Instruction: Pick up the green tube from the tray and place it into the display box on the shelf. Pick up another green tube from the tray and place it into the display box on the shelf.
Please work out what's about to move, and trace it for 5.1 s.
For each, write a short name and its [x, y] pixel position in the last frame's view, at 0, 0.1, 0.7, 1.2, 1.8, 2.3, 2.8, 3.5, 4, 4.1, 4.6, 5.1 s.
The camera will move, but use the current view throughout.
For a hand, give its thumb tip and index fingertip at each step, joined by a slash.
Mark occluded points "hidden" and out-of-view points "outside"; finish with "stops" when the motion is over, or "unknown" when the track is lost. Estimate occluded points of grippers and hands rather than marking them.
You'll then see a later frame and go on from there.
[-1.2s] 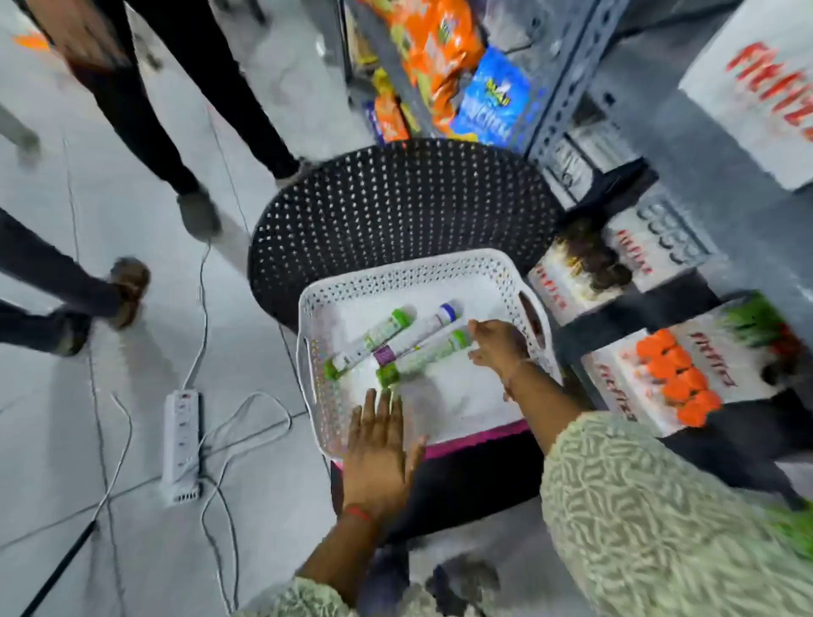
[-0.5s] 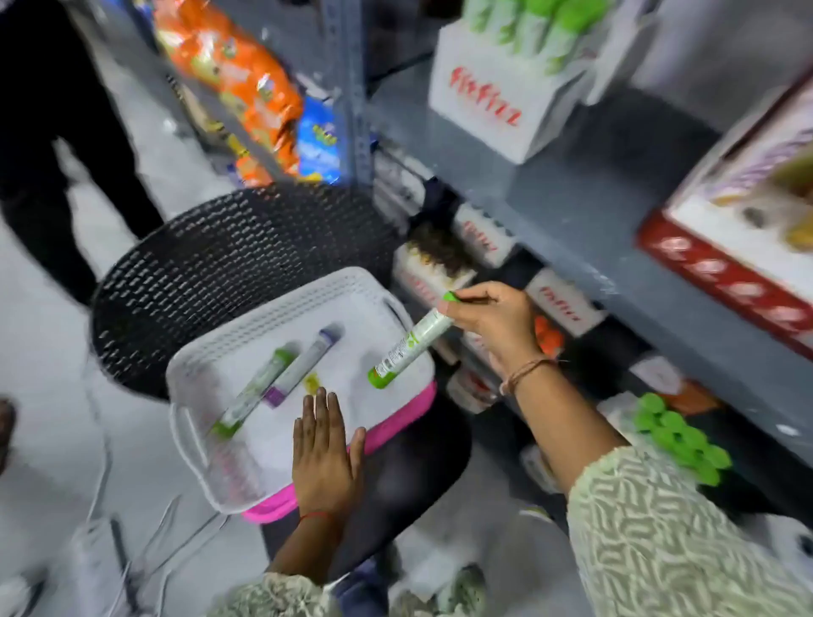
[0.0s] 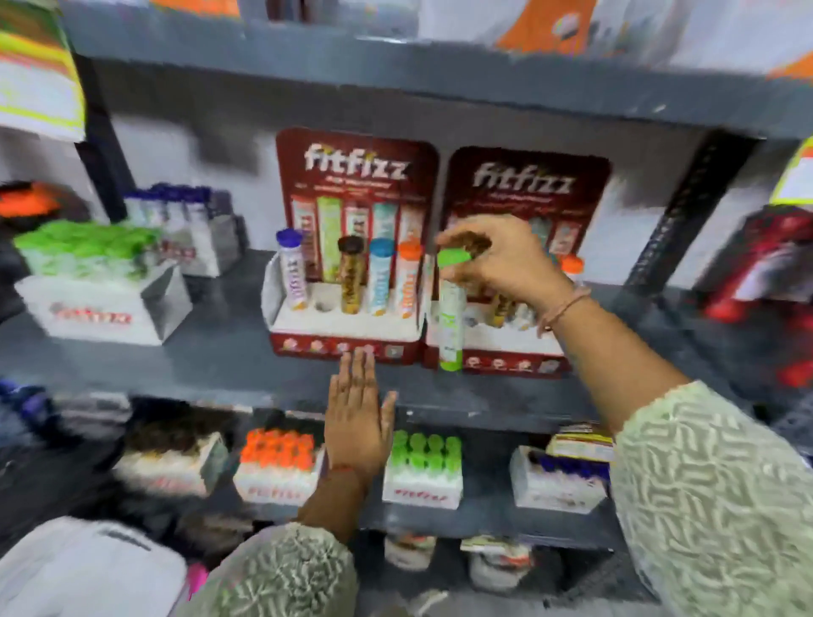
green-capped fitfizz tube: [451, 309] [476, 284] [482, 279] [479, 280] [474, 290] stops
green-capped fitfizz tube: outside outside outside outside outside outside outside outside [351, 331] [398, 303] [455, 262] [453, 277]
left hand: [393, 385]/[368, 361] [409, 378]/[383, 366] [405, 397]/[379, 367] [407, 397]/[382, 368] [379, 393]/[356, 375] outside outside outside [336, 401]/[315, 371] [367, 391]/[346, 364] [383, 397]/[362, 365] [382, 401]/[362, 363]
right hand: [438, 277]/[436, 243] [463, 253]/[452, 221] [515, 245]/[474, 247] [485, 256]/[469, 241] [435, 253]/[433, 237] [77, 528]/[82, 513] outside [51, 565]/[23, 555] [374, 297]/[353, 277] [416, 271]/[397, 249] [470, 221]/[441, 208] [459, 247]/[449, 245]

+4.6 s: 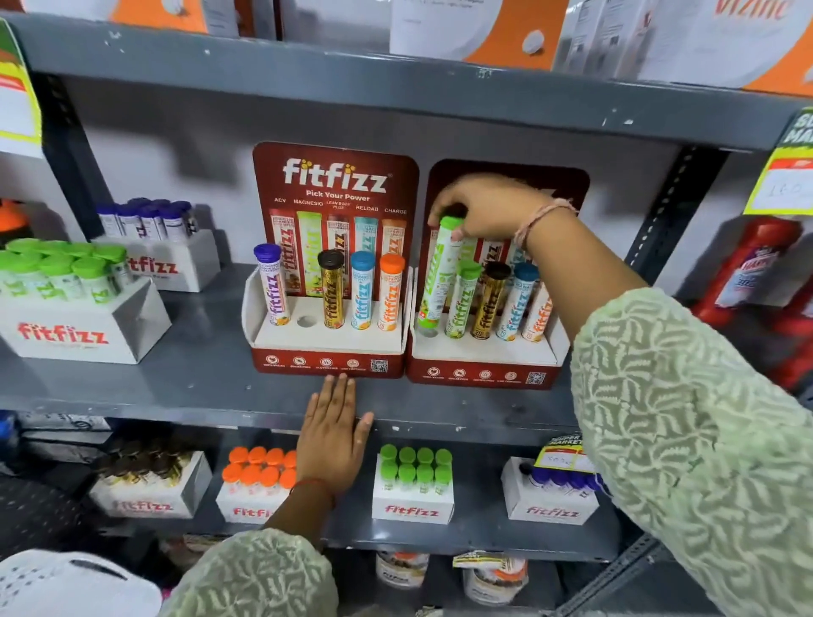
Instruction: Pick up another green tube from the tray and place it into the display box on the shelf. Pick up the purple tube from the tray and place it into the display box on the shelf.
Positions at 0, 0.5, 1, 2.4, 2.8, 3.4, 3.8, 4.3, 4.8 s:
green-capped fitfizz tube: [440, 274] [438, 288] [346, 229] [304, 287] stops
purple-capped fitfizz tube: outside outside outside outside outside [65, 535] [377, 274] [445, 274] [435, 288]
left hand: [368, 413]/[348, 379] [367, 417]/[348, 377] [300, 399]/[276, 381] outside outside outside [373, 390]/[344, 353] [397, 408]/[372, 382] [388, 418]/[367, 371]
right hand: [454, 232]/[425, 219] [444, 258]/[434, 256] [348, 180]/[351, 175] [62, 493]/[58, 474] outside [104, 498]/[80, 487] [398, 241]/[384, 229] [454, 236]/[443, 227] [438, 265]/[428, 250]

